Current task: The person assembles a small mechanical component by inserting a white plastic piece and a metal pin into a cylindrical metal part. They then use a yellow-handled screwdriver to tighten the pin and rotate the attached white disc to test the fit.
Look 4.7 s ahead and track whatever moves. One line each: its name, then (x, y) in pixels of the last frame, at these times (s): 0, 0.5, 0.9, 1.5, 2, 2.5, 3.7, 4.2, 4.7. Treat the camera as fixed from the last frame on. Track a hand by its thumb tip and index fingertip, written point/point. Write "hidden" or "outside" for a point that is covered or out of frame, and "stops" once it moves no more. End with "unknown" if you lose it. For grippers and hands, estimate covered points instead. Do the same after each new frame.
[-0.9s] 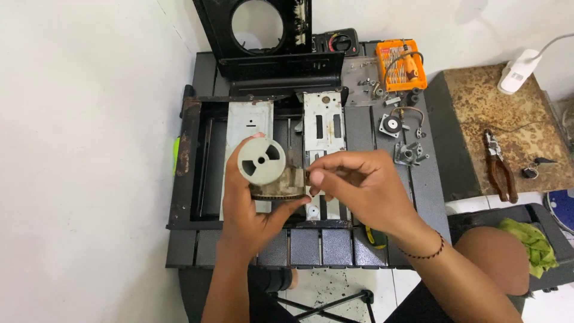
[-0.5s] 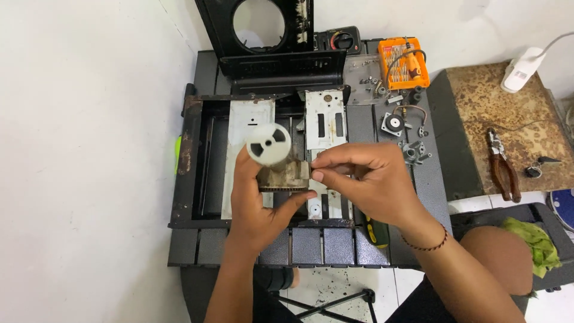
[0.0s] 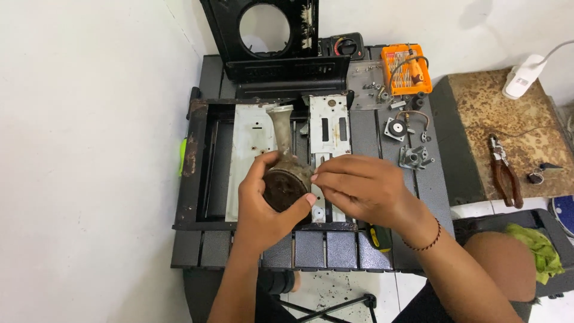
left hand: (313, 200)/(285, 160) (307, 192)/(288, 158) (304, 190)/(292, 158) (301, 192)/(291, 161) (309, 191)/(292, 162) (305, 190)/(291, 162) (306, 191)/(289, 161) (300, 186)/(304, 174) (302, 180)/(301, 185)
right hand: (321, 180)/(314, 185) (320, 178)/(312, 176) (326, 176)/(317, 168) (333, 171)/(322, 161) (322, 178)/(312, 174) (345, 181)/(337, 179) (341, 188)/(338, 184) (337, 180)/(336, 179) (334, 176)/(330, 176)

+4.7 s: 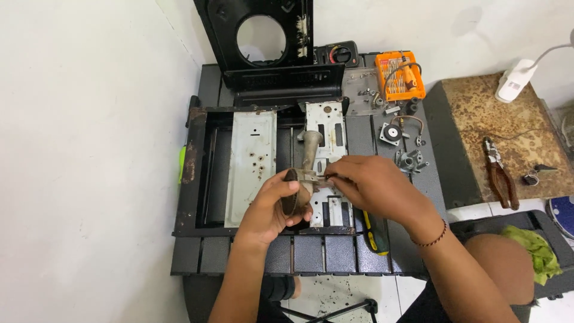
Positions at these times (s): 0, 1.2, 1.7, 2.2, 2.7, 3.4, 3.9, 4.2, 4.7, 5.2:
left hand: (300, 184)/(300, 189) (295, 200)/(301, 173) (316, 209)/(302, 175) (316, 207)/(301, 175) (315, 204)/(303, 175) (316, 202)/(298, 174) (315, 203)/(296, 173) (317, 206)/(295, 171) (313, 207)/(293, 172) (235, 188)/(231, 165)
right hand: (332, 180)/(328, 180) (338, 176)/(329, 169) (328, 202)/(323, 193) (329, 198)/(321, 188) (326, 195)/(322, 187) (328, 193)/(322, 185) (321, 195)/(322, 185) (321, 197)/(324, 189) (316, 199)/(318, 189) (303, 187)/(312, 194)

